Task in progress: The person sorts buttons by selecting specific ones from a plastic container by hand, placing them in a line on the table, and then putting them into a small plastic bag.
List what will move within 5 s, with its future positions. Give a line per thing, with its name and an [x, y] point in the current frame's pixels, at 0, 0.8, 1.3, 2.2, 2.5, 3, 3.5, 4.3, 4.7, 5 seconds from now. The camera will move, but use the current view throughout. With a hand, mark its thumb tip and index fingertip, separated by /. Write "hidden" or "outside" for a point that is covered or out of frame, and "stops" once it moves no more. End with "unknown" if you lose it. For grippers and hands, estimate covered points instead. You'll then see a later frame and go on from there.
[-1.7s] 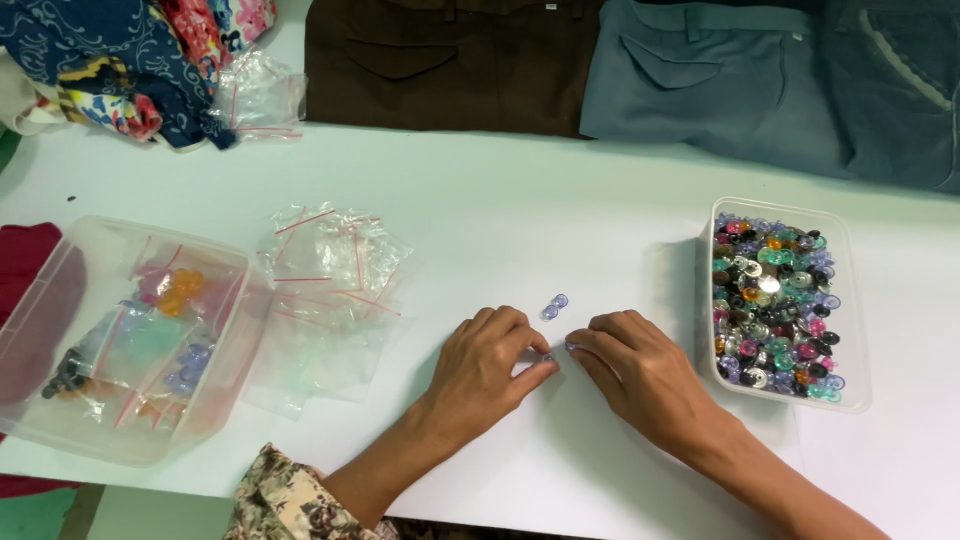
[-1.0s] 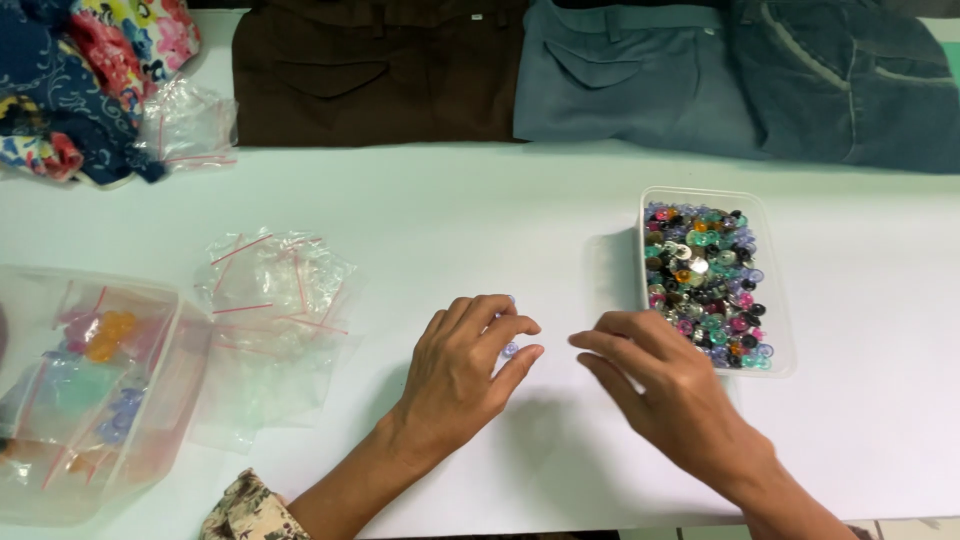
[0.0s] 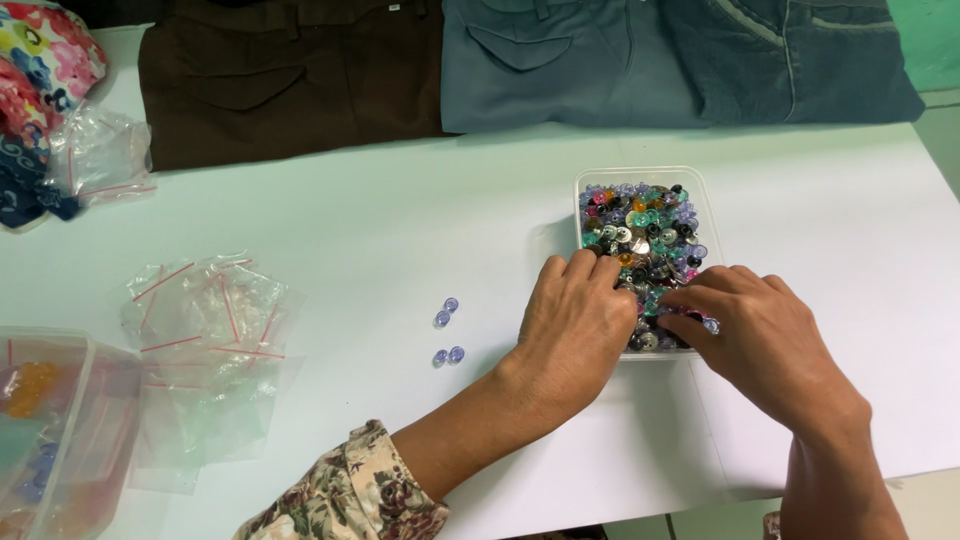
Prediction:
purple translucent button: hidden hidden hidden hidden hidden [467, 380] [461, 451] [472, 434] stops
purple translucent button: hidden hidden hidden hidden hidden [613, 380] [480, 443] [487, 430] stops
left hand: [586, 329]/[610, 329] [437, 410]/[432, 393] [435, 404]/[427, 375] [590, 303]/[601, 296] [615, 304]/[623, 297] [450, 380]/[436, 371] [432, 449]/[422, 441] [404, 437]/[404, 412] [556, 321]/[574, 323] [622, 266]/[626, 254]
right hand: [668, 322]/[666, 309] [459, 403]/[452, 385] [458, 404]/[451, 378] [648, 320]/[638, 318] [650, 315]/[653, 321] [610, 383]/[606, 368] [471, 439]/[463, 432] [548, 427]/[542, 415] [667, 325]/[665, 312] [651, 285]/[658, 298]

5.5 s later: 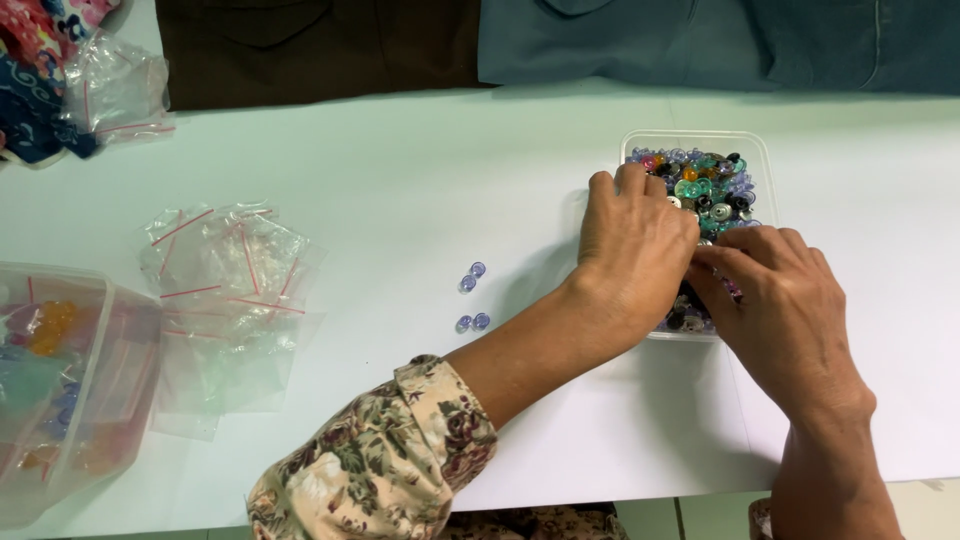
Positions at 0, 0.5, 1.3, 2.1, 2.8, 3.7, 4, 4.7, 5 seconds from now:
purple translucent button: hidden [496, 233] hidden [467, 255] [467, 255] [467, 255] [467, 255] [474, 233] hidden
purple translucent button: hidden [537, 265] hidden [480, 253] [480, 253] [480, 253] [480, 253] [479, 236] hidden
small clear zip bag: hidden hidden hidden [229, 390] [433, 234] [409, 294] [391, 269] [405, 277] [409, 277]
left hand: [651, 259]/[661, 251] [488, 238]/[485, 228] [432, 269]/[430, 243] [191, 427]/[163, 391] [426, 241]/[413, 246] [433, 332]/[434, 260] [415, 302]/[399, 228] [427, 309]/[412, 239] [429, 310]/[413, 239]
right hand: [692, 272]/[696, 256] [532, 279]/[527, 257] [453, 272]/[444, 251] [240, 376]/[252, 368] [461, 263]/[461, 228] [426, 316]/[417, 311] [455, 262]/[440, 247] [468, 253]/[453, 229] [451, 269]/[430, 247]

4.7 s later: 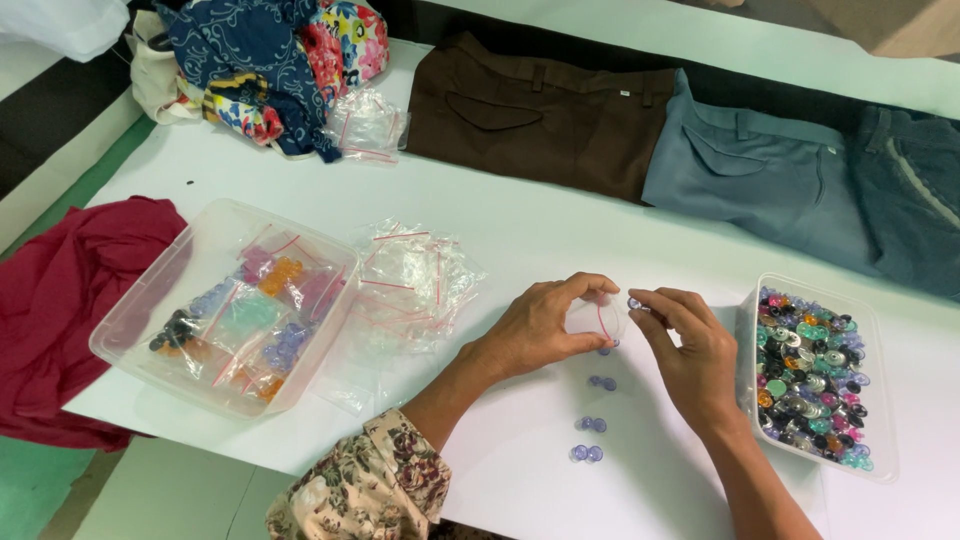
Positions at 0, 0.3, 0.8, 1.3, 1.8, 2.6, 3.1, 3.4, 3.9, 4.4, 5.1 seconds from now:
purple translucent button: [603, 351] [603, 351] [609, 335] [616, 317] hidden hidden hidden hidden hidden hidden hidden
purple translucent button: [594, 381] [594, 381] [594, 381] [594, 381] [599, 378] [630, 332] hidden hidden hidden hidden hidden
purple translucent button: [585, 423] [585, 423] [585, 423] [585, 423] [585, 423] [585, 423] [585, 421] [610, 382] hidden hidden hidden
purple translucent button: [598, 424] [598, 424] [598, 424] [598, 424] [598, 424] [598, 424] [596, 419] [621, 382] hidden hidden hidden
small clear zip bag: [595, 316] [598, 317] [596, 314] [600, 319] [592, 306] [609, 326] [588, 300] [595, 312] [601, 316] [578, 291] [609, 330]
left hand: [606, 346]/[612, 290] [608, 347]/[611, 290] [608, 344]/[612, 282] [615, 353]/[619, 293] [606, 335]/[605, 279] [617, 359]/[628, 306] [603, 329]/[605, 275] [609, 342]/[612, 288] [616, 348]/[622, 294] [599, 312]/[598, 263] [623, 363]/[642, 304]
right hand: [639, 314]/[636, 293] [639, 320]/[635, 299] [614, 356]/[608, 341] [636, 331]/[633, 302] [605, 392]/[589, 367] [650, 336]/[647, 314] [591, 421]/[579, 420] [620, 388]/[605, 376] [651, 350]/[645, 338] [588, 447]/[576, 448] [677, 335]/[674, 317]

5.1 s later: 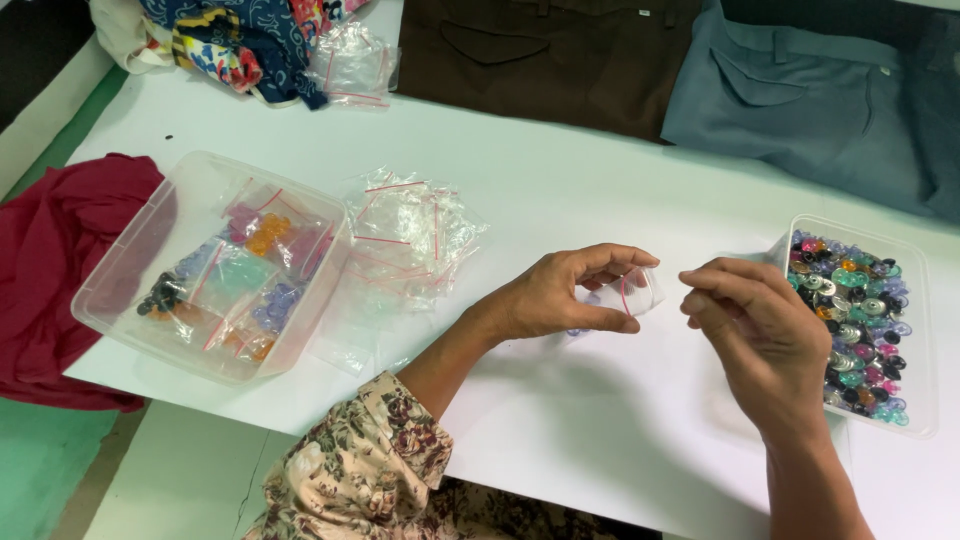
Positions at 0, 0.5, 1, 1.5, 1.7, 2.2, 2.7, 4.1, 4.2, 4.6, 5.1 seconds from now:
small clear zip bag: [618, 295] [602, 286] [639, 282] [650, 277] [652, 282] [650, 277] [650, 266] [661, 274] [653, 277] [645, 276] [645, 280]
left hand: [634, 332]/[655, 266] [639, 259]/[666, 267] [626, 317]/[631, 289] [634, 318]/[641, 264] [631, 313]/[638, 266] [633, 296]/[632, 282] [627, 277]/[630, 272] [632, 294]/[627, 287] [638, 290]/[631, 282] [632, 283]/[628, 277] [637, 289]/[634, 272]
right hand: [695, 300]/[692, 280] [610, 316]/[619, 284] [646, 293]/[648, 298] [643, 292]/[638, 300] [645, 289]/[639, 303] [645, 291]/[644, 297] [643, 289]/[642, 297] [660, 281]/[654, 281] [654, 282]/[650, 281] [632, 297]/[634, 295] [630, 303]/[634, 302]

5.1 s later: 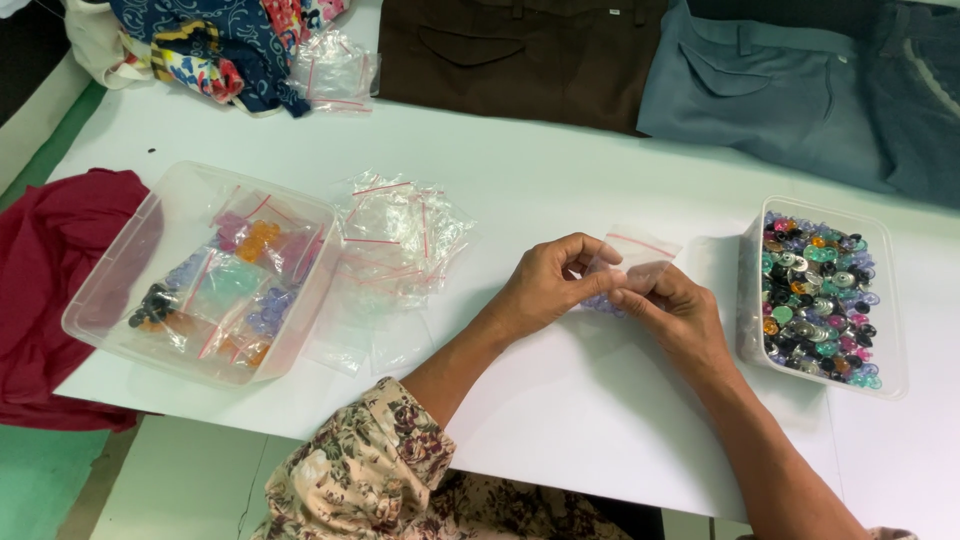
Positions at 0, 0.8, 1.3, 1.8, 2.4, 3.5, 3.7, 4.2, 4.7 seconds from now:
small clear zip bag: [627, 270] [637, 278] [627, 278] [628, 278] [631, 277] [626, 296] [630, 296] [530, 316] [124, 299]
left hand: [619, 278]/[616, 263] [625, 298]/[619, 292] [621, 281]/[619, 278] [621, 279]/[618, 272] [625, 279]/[621, 277] [623, 283]/[620, 279] [622, 282]/[620, 279] [517, 313]/[518, 310] [78, 286]/[65, 274]
right hand: [614, 294]/[618, 292] [637, 283]/[640, 280] [617, 296]/[621, 295] [598, 309]/[599, 302] [653, 273]/[647, 272] [637, 287]/[635, 281] [650, 283]/[650, 281] [577, 294]/[577, 295] [127, 255]/[101, 251]

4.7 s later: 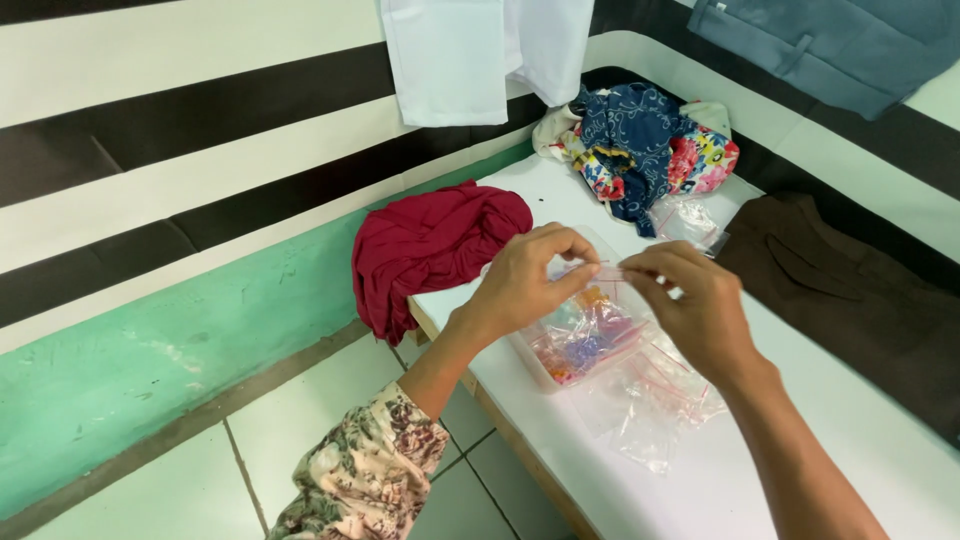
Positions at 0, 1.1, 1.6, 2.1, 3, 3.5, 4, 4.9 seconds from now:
small clear zip bag: [600, 295] [555, 341] stops
left hand: [596, 275]/[594, 265] outside/[859, 536] outside outside outside outside outside outside
right hand: [626, 275]/[622, 265] outside/[932, 539] outside outside outside outside outside outside

